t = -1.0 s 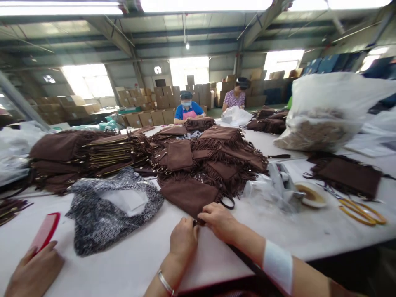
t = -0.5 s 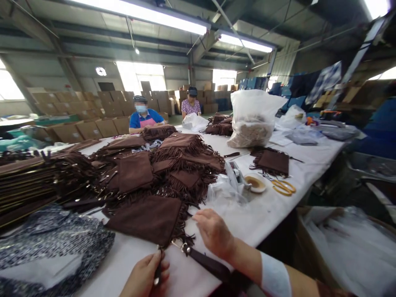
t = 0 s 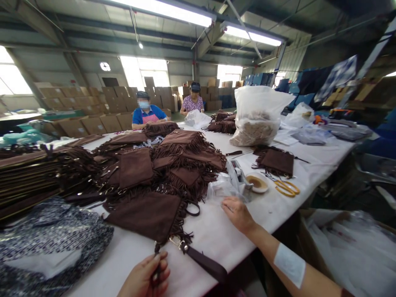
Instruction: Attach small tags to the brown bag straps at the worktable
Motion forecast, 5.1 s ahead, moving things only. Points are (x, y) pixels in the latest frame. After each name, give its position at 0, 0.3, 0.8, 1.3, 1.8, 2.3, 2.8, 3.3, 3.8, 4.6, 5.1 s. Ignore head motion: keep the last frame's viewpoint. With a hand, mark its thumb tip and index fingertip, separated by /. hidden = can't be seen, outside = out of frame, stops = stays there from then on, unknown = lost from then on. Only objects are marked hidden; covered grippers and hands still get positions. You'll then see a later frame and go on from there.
brown fringed bag with wrist strap: (148, 216) (148, 217) (146, 223) (144, 222) (143, 223) (138, 225) stops
small clear plastic sleeve: (217, 195) (208, 222) (165, 273) (161, 276) (166, 284) (162, 285) stops
left hand: (165, 256)/(164, 254) (166, 254)/(164, 255) (161, 260)/(166, 259) (157, 258)/(163, 261) (154, 258)/(159, 257) (156, 254)/(155, 264) (154, 256)/(153, 263) (153, 255)/(152, 264) (154, 257)/(153, 266) stops
right hand: (222, 205)/(220, 207) (208, 213)/(211, 219) (166, 254)/(168, 255) (164, 273)/(163, 282) (170, 283)/(178, 289) (163, 286)/(171, 290) (161, 285)/(171, 288) (162, 288)/(172, 292) (158, 285)/(171, 286) (163, 280)/(171, 287) (164, 282)/(171, 288)

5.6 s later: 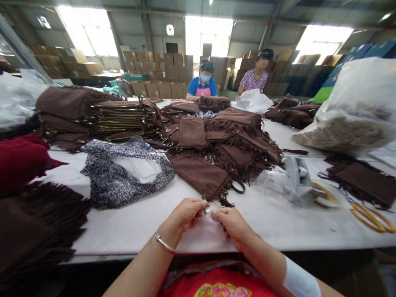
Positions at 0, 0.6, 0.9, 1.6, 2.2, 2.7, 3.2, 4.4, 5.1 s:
small clear plastic sleeve: (210, 221) (205, 228) (201, 222) (198, 204) (198, 200) (194, 203) (194, 203) (190, 204) (196, 202)
left hand: (211, 203)/(207, 209) (199, 217)/(199, 220) (194, 211)/(195, 214) (196, 197)/(192, 207) (196, 209)/(193, 209) (195, 208)/(188, 209) (191, 207)/(190, 212) (183, 210)/(191, 210) (195, 202)/(191, 210)
right hand: (211, 211)/(218, 222) (208, 214)/(209, 223) (206, 214)/(206, 219) (201, 205)/(203, 210) (212, 208)/(207, 206) (199, 203)/(200, 204) (201, 206)/(200, 204) (198, 202)/(201, 204) (201, 200)/(198, 198)

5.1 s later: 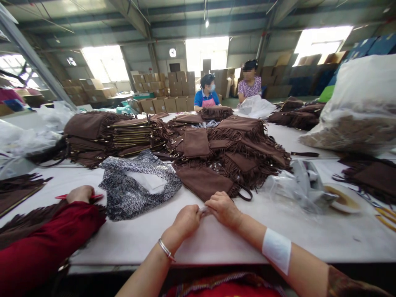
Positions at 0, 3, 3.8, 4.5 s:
small clear plastic sleeve: (203, 210) (211, 210) (205, 214) (205, 214)
left hand: (202, 210)/(199, 219) (205, 215)/(206, 224) (202, 220)/(202, 226) (198, 221)/(202, 222)
right hand: (208, 208)/(205, 206) (330, 207)/(333, 214) (207, 214)/(210, 222) (205, 219)/(209, 223)

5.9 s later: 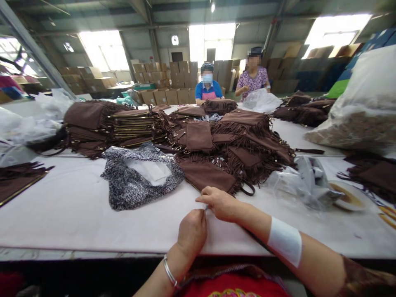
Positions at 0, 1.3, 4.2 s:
brown fringed bag with wrist strap: (209, 175) (210, 180) (198, 171)
left hand: (202, 213)/(205, 221) (199, 203)/(199, 199) (214, 206)/(213, 200)
right hand: (208, 206)/(197, 203) (257, 240)/(254, 242) (200, 197)/(196, 198)

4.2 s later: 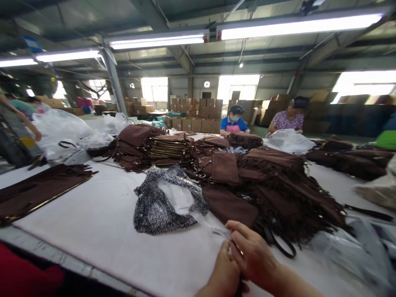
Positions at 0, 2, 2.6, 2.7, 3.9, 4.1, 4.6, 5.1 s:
brown fringed bag with wrist strap: (230, 208) (239, 211) (239, 211) (239, 210) (245, 215) stops
long clear plastic sleeve: (212, 226) (268, 296) outside outside outside outside outside outside
left hand: (248, 258)/(245, 249) (268, 270)/(264, 270) (273, 283)/(266, 270) (264, 285)/(247, 260) (278, 288)/(272, 296) (272, 284)/(268, 283) (274, 253)/(266, 250) (267, 282)/(261, 286)
right hand: (234, 240)/(228, 241) outside (262, 256)/(269, 270) (269, 260)/(276, 274) (282, 285)/(286, 294) (284, 292)/outside (281, 290)/outside outside

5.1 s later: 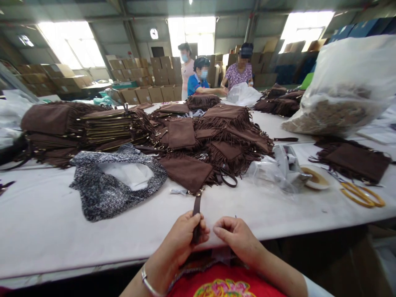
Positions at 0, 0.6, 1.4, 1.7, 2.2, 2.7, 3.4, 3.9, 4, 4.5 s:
long clear plastic sleeve: (222, 247) (224, 245) (225, 237) (223, 236) (223, 235) (223, 236) (223, 238) (221, 240) (222, 240) (229, 235)
left hand: (205, 214)/(203, 218) (208, 205)/(205, 209) (210, 194)/(209, 201) (212, 195)/(210, 204) (213, 194)/(212, 201) (212, 198)/(211, 204) (213, 201)/(215, 202) (204, 192)/(201, 203) (205, 194)/(199, 202) (198, 194)/(204, 205)
right hand: (214, 229)/(216, 236) (217, 225)/(218, 228) (219, 217)/(220, 220) (217, 216)/(220, 221) (218, 215)/(220, 220) (217, 213)/(215, 215) (216, 214)/(214, 215) (211, 219)/(219, 225) (212, 215)/(219, 222) (209, 207)/(217, 213)

